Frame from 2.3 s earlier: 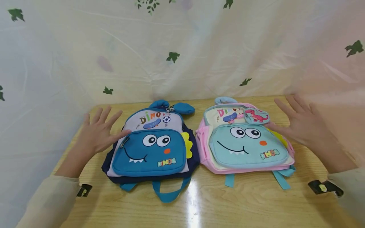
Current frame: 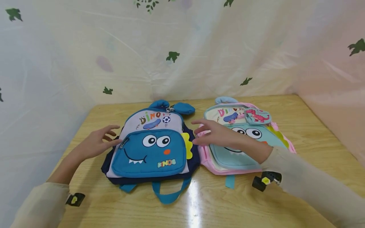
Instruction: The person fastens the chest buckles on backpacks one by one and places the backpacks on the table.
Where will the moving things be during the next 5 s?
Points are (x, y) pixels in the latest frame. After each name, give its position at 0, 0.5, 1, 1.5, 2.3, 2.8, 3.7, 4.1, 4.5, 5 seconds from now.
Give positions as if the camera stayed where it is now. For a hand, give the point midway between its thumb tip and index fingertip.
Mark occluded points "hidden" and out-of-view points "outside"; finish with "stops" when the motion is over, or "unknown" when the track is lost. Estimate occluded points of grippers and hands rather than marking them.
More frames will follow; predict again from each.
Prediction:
navy and teal dinosaur backpack: (152, 146) (152, 146) (152, 146) (152, 144) (157, 140) (164, 135) (174, 131) (173, 129) (169, 130) (160, 130)
left hand: (122, 134) (122, 138) (125, 138) (125, 139) (129, 137) (133, 136) (145, 125) (158, 123) (162, 114) (156, 95)
right hand: (192, 131) (187, 131) (186, 135) (184, 133) (190, 118) (194, 108) (198, 94) (196, 91) (191, 89) (180, 88)

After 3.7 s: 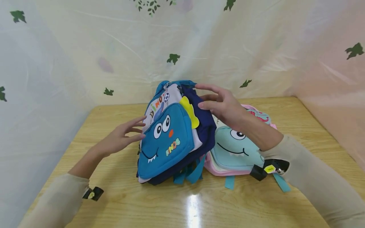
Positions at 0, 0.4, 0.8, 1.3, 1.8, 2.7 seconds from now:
navy and teal dinosaur backpack: (175, 132) (174, 130) (170, 131) (161, 131) (144, 134) (118, 136)
left hand: (146, 126) (158, 125) (163, 115) (157, 96) (143, 99) (96, 102)
right hand: (199, 95) (196, 92) (192, 91) (181, 89) (163, 93) (170, 102)

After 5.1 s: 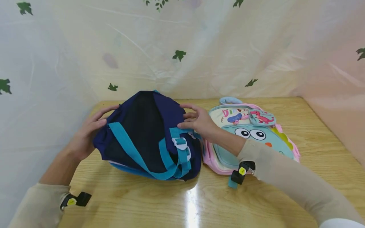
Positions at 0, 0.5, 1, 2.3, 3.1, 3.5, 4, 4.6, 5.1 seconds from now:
navy and teal dinosaur backpack: (147, 136) (151, 143) (155, 144) (157, 145) stops
left hand: (113, 112) (122, 127) (137, 129) (142, 132) (140, 136) (152, 147) (156, 157) (155, 159) (151, 152)
right hand: (180, 115) (177, 123) (177, 126) (177, 125) (181, 130) (178, 135) (172, 149) (174, 150) (178, 147)

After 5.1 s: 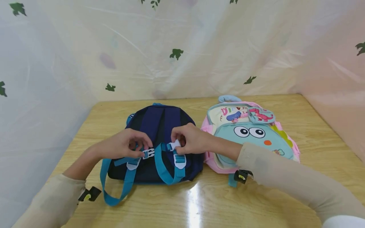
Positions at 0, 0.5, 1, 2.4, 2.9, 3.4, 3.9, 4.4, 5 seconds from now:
left hand: (149, 152) (148, 146) (149, 143) (150, 138) (151, 136) (153, 138) (154, 140) (154, 139) (154, 137)
right hand: (176, 147) (174, 144) (170, 138) (167, 132) (168, 136) (167, 140) (167, 142) (167, 140) (170, 139)

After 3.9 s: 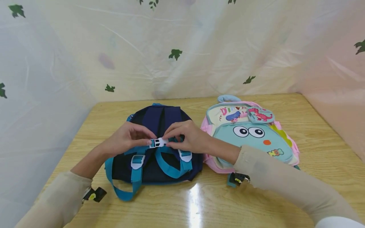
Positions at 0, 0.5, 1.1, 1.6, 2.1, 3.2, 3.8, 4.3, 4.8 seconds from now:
right hand: (166, 143) (167, 141) (169, 139) (170, 139) stops

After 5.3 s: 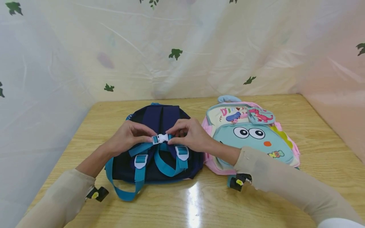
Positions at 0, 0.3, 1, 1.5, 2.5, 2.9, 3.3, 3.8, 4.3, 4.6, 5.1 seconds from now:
left hand: (155, 137) (156, 138) (155, 138) (156, 139) (154, 147) (150, 146) (156, 142) (173, 140) (187, 135) (193, 133) (198, 129)
right hand: (168, 138) (169, 138) (169, 139) (168, 141) (196, 141) (215, 137) (235, 131) (256, 129) (267, 128) (271, 127) (273, 127)

